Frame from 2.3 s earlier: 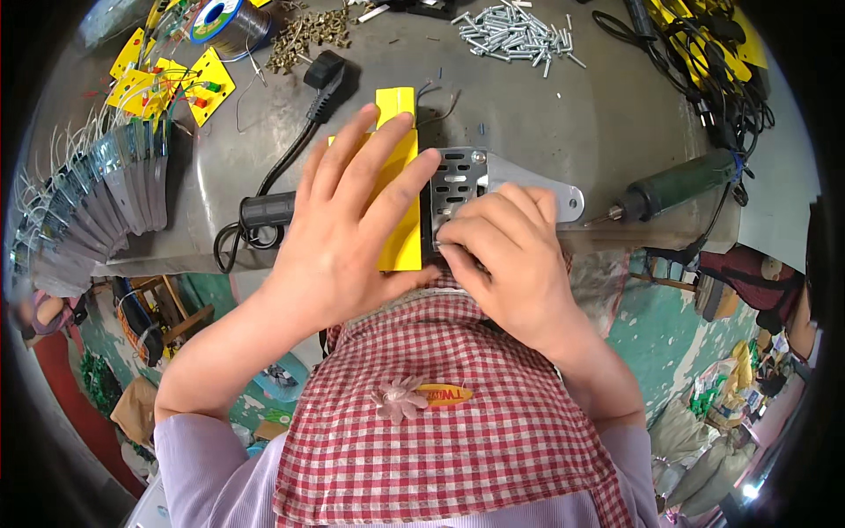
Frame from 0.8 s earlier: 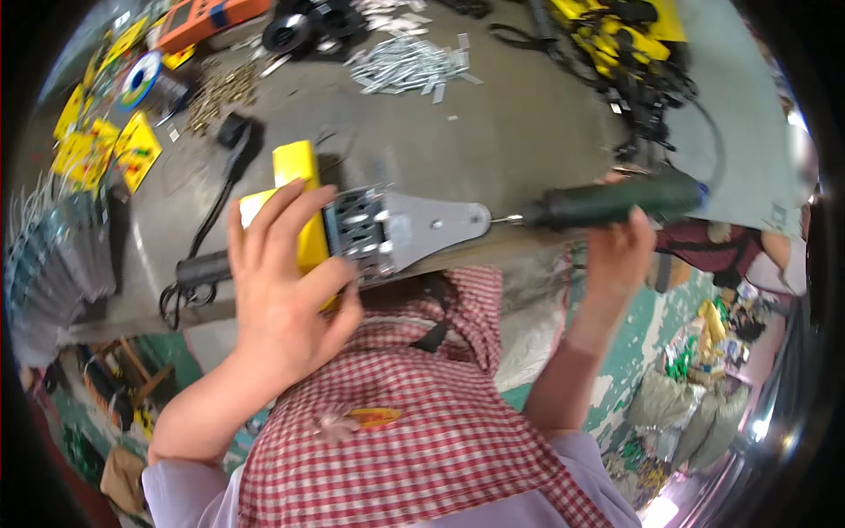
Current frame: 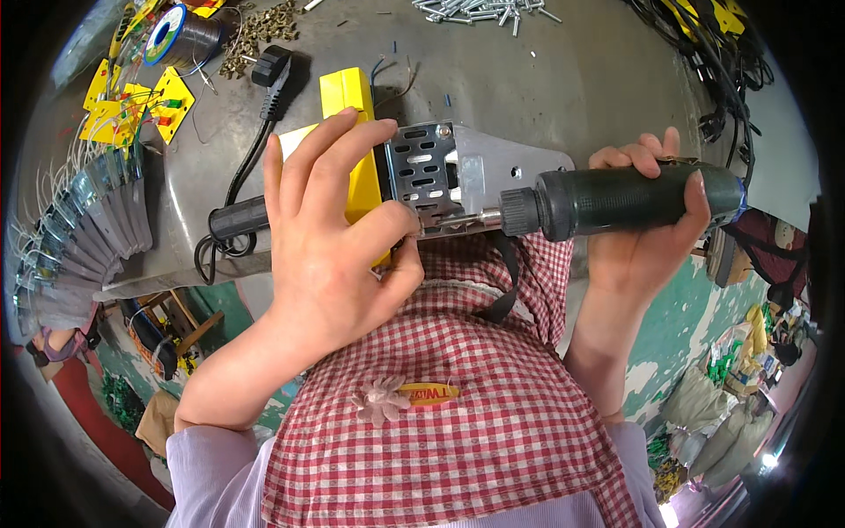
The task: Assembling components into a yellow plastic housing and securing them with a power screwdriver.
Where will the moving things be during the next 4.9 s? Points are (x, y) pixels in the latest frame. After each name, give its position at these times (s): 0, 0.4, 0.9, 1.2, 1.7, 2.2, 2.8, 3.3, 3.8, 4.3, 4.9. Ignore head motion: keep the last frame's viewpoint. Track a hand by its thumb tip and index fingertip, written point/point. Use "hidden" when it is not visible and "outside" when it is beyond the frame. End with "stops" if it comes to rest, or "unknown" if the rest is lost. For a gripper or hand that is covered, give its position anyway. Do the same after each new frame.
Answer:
yellow housing with black handle and metal plate: (357, 191) (358, 190) (361, 193) (364, 188) (355, 194) (350, 188) (352, 185) (349, 186) (346, 191) hidden (307, 164)
dark green power screwdriver: (621, 201) (615, 206) (614, 213) (610, 206) (598, 217) (599, 218) (598, 219) (659, 200) (710, 120) hidden (717, 119)
left hand: (386, 244)/(390, 225) (387, 246)/(391, 227) (392, 248)/(395, 233) (396, 249)/(396, 234) (390, 247)/(403, 208) (410, 264)/(412, 141) (424, 267)/(400, 123) (339, 244)/(299, 138) (289, 238)/(276, 171) unknown
right hand: (701, 185)/(674, 132) (698, 202)/(656, 126) (684, 207)/(653, 141) (682, 207)/(657, 149) (661, 213)/(640, 170) (662, 213)/(636, 175) (666, 215)/(638, 177) (716, 186)/(685, 141) (730, 115)/(736, 117) (364, 279)/(327, 199) (694, 117)/(727, 125)

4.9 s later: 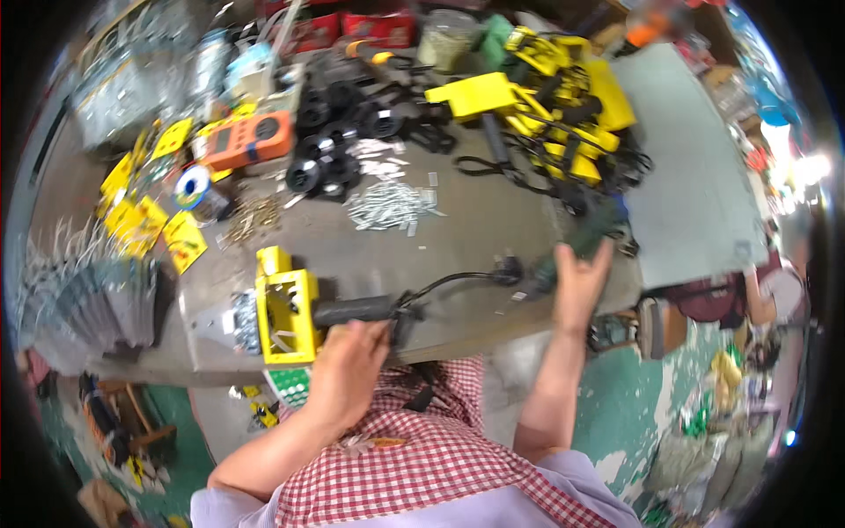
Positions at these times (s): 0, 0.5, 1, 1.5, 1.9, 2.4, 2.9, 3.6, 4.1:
yellow housing with black handle and metal plate: (287, 314) (304, 315) (311, 315) (322, 323) (336, 315) (302, 309) stops
dark green power screwdriver: (581, 244) (642, 200) (597, 234) stops
yellow cover plate with indicator lights and wires: (184, 240) (184, 240) (184, 240) (184, 240) (190, 229) (252, 332) (318, 418) (338, 393) (318, 403)
left hand: (350, 323)/(367, 306) (279, 344)/(286, 327) (283, 341)/(283, 327) (300, 331)/(290, 326) (189, 252)/(190, 224) (221, 323)/(204, 300) (291, 403)/(272, 385) (314, 371)/(308, 360) (283, 364)/(293, 356)
right hand: (567, 248)/(606, 238) (637, 230)/(653, 210) (359, 312)/(342, 281) (312, 293)/(306, 256) (320, 265)/(316, 230) (228, 355)/(182, 250) (316, 410)/(312, 400) (330, 362)/(324, 354) (303, 369)/(300, 381)

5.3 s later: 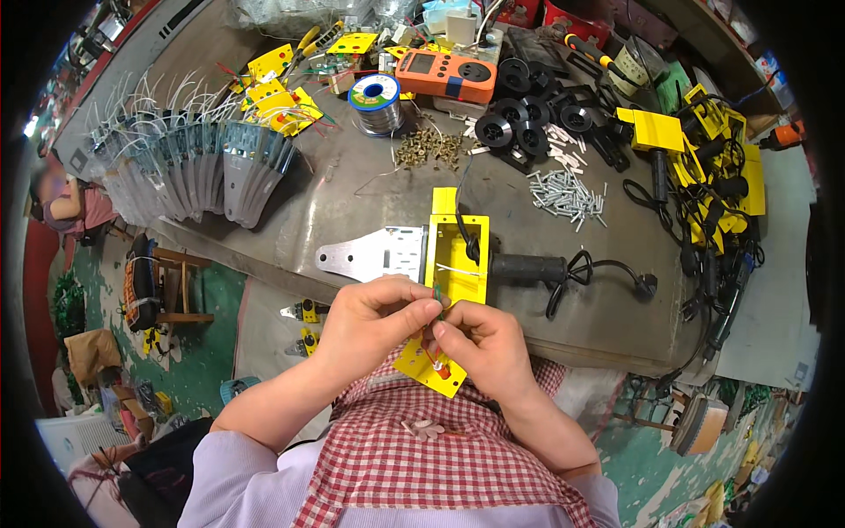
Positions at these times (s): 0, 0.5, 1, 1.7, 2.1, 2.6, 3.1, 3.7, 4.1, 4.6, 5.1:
yellow cover plate with indicator lights and wires: (432, 364) (431, 366) (436, 380) (414, 378) (406, 353) (414, 306) (409, 303) (411, 302) (415, 300) stops
left hand: (432, 305)/(436, 300) (435, 306)/(440, 309) (430, 344)/(431, 334) (440, 223)/(437, 213) (438, 296)/(448, 273) (420, 260)/(427, 254) (421, 256)/(429, 252) (425, 251)/(422, 253) (399, 259)/(423, 243) (398, 252)/(410, 242) (415, 249)/(411, 229)
right hand: (431, 329)/(432, 339) (439, 328)/(436, 333) (435, 357)/(441, 347) (427, 377)/(427, 380) (413, 371)/(415, 375) (431, 272)/(437, 265) (441, 271)/(449, 267) (434, 261)/(445, 262) (436, 265)/(443, 261) (434, 260)/(440, 254) (435, 257)/(440, 250)

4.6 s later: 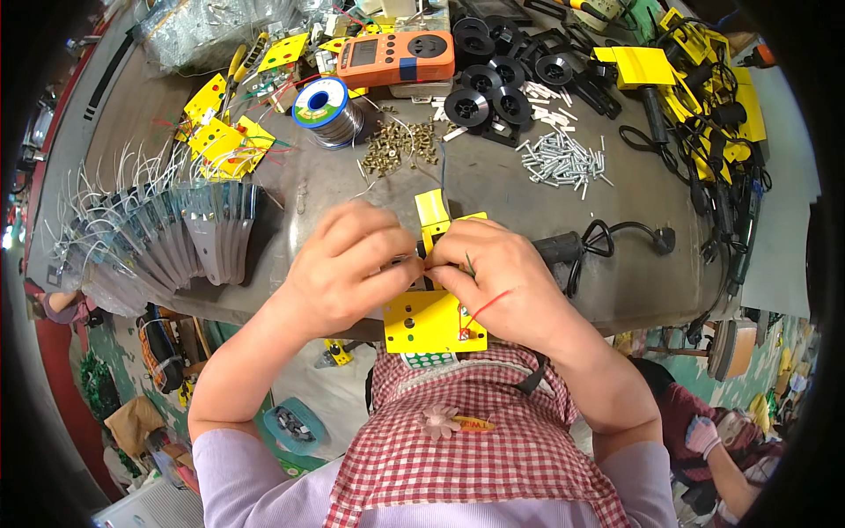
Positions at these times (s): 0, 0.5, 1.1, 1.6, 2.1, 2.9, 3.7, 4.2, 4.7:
small white insulating sleeve: hidden hidden hidden hidden hidden hidden (359, 190) (399, 249) (408, 257)
left hand: (397, 277)/(406, 267) (414, 268)/(404, 251) (412, 269)/(402, 275) (410, 277)/(405, 277) (403, 274)/(402, 273) (431, 130)/(426, 120) (394, 176)/(396, 164) (398, 258)/(393, 243) (404, 269)/(403, 251)
right hand: (437, 276)/(442, 267) (437, 273)/(442, 264) (438, 272)/(442, 268) (438, 273)/(439, 263) (438, 273)/(442, 264) (464, 266)/(474, 262) (454, 268)/(462, 262) (442, 269)/(449, 259) (442, 271)/(452, 262)

